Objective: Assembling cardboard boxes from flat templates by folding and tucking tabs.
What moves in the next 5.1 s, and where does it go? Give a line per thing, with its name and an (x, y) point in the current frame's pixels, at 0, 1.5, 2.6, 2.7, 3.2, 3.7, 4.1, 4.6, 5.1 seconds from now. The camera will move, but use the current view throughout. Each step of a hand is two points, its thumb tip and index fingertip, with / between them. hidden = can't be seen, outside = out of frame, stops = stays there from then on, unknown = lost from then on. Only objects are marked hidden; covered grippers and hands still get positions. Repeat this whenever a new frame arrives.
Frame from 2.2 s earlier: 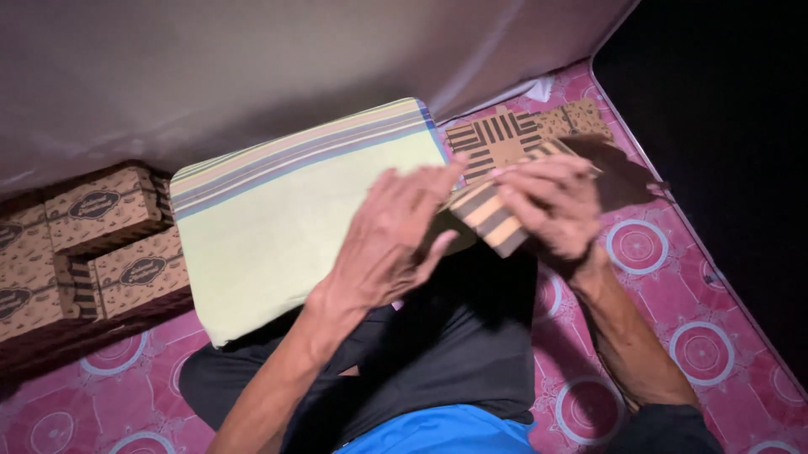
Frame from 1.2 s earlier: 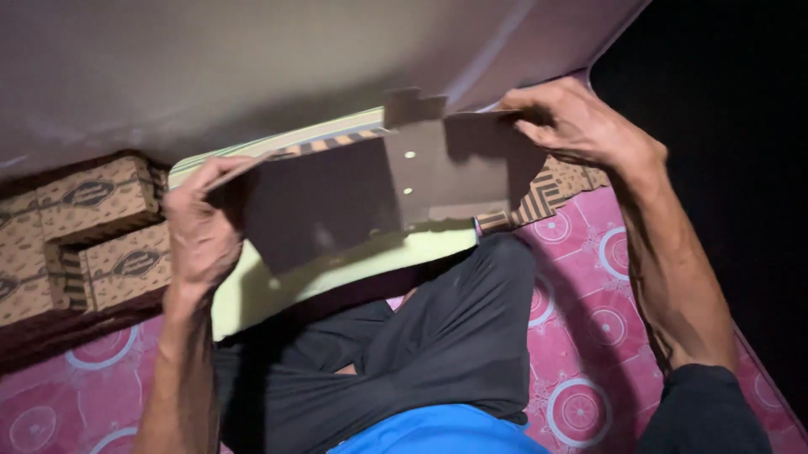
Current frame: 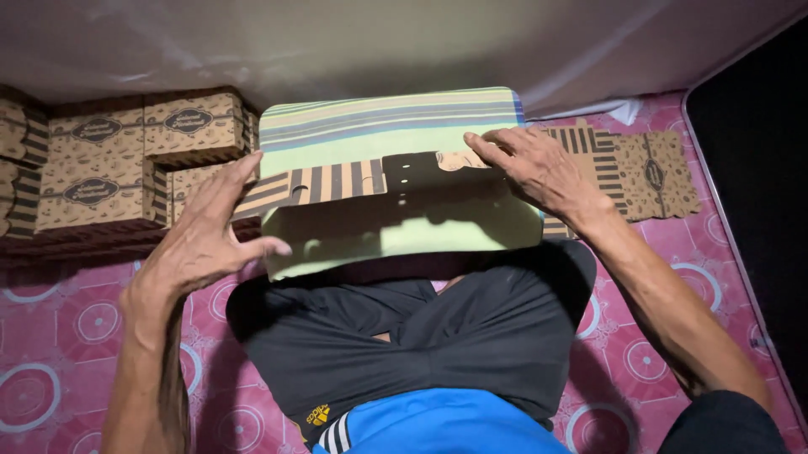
left hand: (278, 244)/(262, 154) (389, 169)/(371, 169) (315, 189)/(300, 192) (318, 195)/(294, 190) (316, 199)/(290, 181) (297, 188)/(300, 187) (304, 170)/(306, 166) (331, 219)/(350, 200) (333, 229)/(349, 206)
right hand: (495, 153)/(468, 137) (521, 176)/(524, 134) (495, 161)/(488, 157) (482, 160)/(482, 154) (474, 169)/(439, 163) (477, 173)/(438, 182) (465, 166)/(433, 168) (453, 223)/(428, 217) (438, 229)/(419, 217)

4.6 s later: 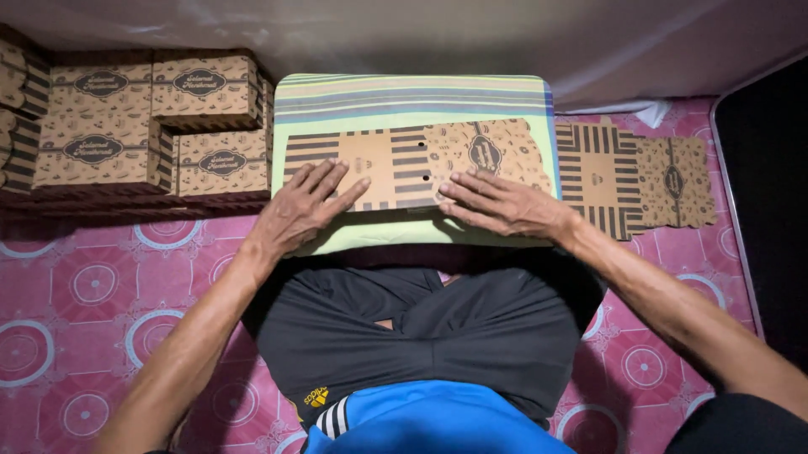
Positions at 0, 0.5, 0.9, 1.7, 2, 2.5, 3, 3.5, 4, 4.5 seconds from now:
striped and patterned brown cardboard box template: (414, 166) (411, 169) (409, 170) (410, 174) (410, 174) (411, 178) stops
left hand: (345, 199)/(365, 181) (346, 209)/(364, 188) (345, 211)/(363, 189) (348, 230)/(359, 197) (383, 201)/(375, 168) (442, 200)/(434, 160) stops
right hand: (470, 214)/(445, 206) (454, 219)/(435, 205) (430, 203)/(423, 196) (521, 204)/(512, 191) (521, 202)/(509, 190) (503, 233)/(495, 201) (453, 127)/(458, 114) (453, 141)/(451, 128) (456, 169)/(471, 135) (506, 142)/(508, 130)

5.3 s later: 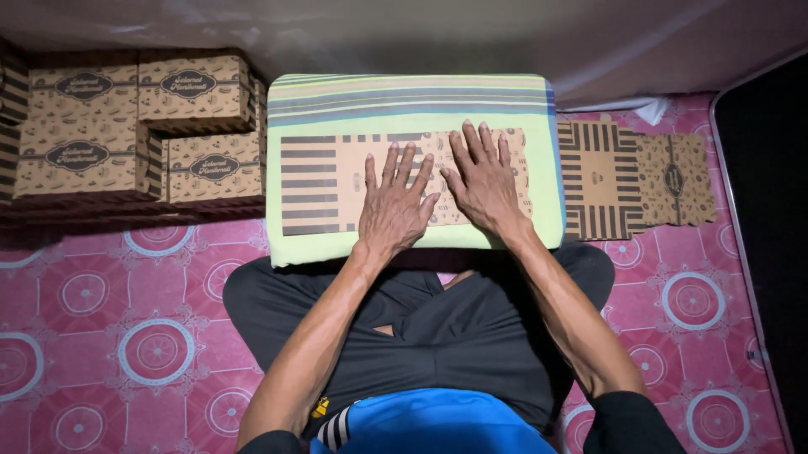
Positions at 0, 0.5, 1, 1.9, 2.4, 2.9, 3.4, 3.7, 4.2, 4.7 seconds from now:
left hand: (438, 196)/(430, 159) (454, 185)/(454, 151) (377, 169)/(375, 135) (397, 216)/(383, 170) (336, 219)/(316, 187) (281, 207)/(253, 176) (373, 158)/(370, 124) (313, 165)/(298, 125) (384, 170)/(372, 136) (394, 179)/(384, 144)
right hand: (443, 169)/(453, 136) (454, 172)/(469, 133) (462, 171)/(473, 134) (402, 182)/(403, 143) (405, 178)/(405, 144) (407, 179)/(407, 143) (411, 177)/(412, 140) (426, 179)/(444, 135) (450, 180)/(460, 138) (461, 175)/(462, 140)

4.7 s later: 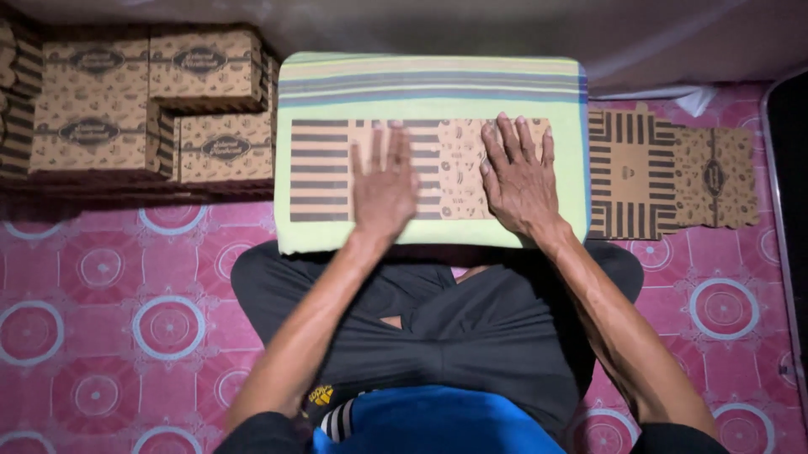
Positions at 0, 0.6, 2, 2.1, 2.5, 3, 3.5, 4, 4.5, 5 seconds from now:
left hand: (414, 170)/(405, 134) (367, 158)/(345, 128) (407, 161)/(393, 123) (389, 156)/(372, 121) (373, 156)/(353, 119) (370, 158)/(350, 120) (371, 158)/(351, 122) (369, 159)/(350, 125) (451, 176)/(442, 144) (494, 173)/(496, 140)
right hand: (482, 166)/(485, 131) (481, 168)/(485, 131) (495, 170)/(516, 129) (508, 175)/(532, 131) (425, 195)/(423, 161) (532, 203)/(542, 172) (474, 160)/(484, 126) (505, 115)/(524, 124) (509, 131)/(525, 139) (506, 165)/(509, 133)

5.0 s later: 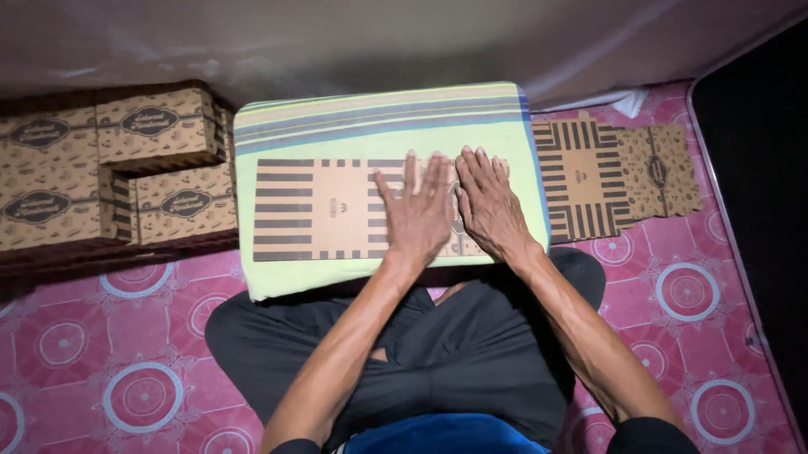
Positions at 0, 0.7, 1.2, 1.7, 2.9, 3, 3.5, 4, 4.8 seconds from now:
left hand: (448, 198)/(447, 165) (415, 188)/(398, 153) (376, 200)/(375, 160) (282, 193)/(263, 165) (290, 193)/(266, 165) (291, 194)/(266, 164) (288, 193)/(266, 165) (300, 199)/(289, 170) (295, 200)/(285, 163)
right hand: (459, 189)/(457, 158) (478, 187)/(481, 159) (478, 190)/(479, 159) (463, 193)/(469, 162) (458, 197)/(462, 171) (470, 197)/(471, 171) (471, 191)/(493, 164) (425, 210)/(433, 174) (438, 209)/(445, 172)

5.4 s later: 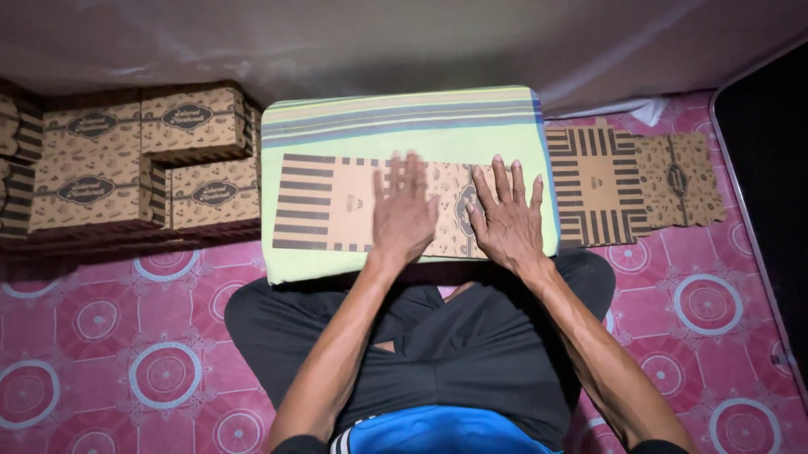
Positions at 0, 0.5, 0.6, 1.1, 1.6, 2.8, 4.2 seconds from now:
left hand: (440, 195)/(421, 161) (444, 278)/(441, 238) (448, 289)/(441, 247) (455, 204)/(439, 173) (442, 276)/(441, 240) (319, 202)/(316, 172) (301, 188)/(284, 152)
right hand: (469, 206)/(474, 170) (471, 212)/(471, 172) (471, 210)/(471, 172) (467, 212)/(470, 171) (469, 213)/(472, 173) (478, 212)/(479, 177) (479, 218)/(491, 176)

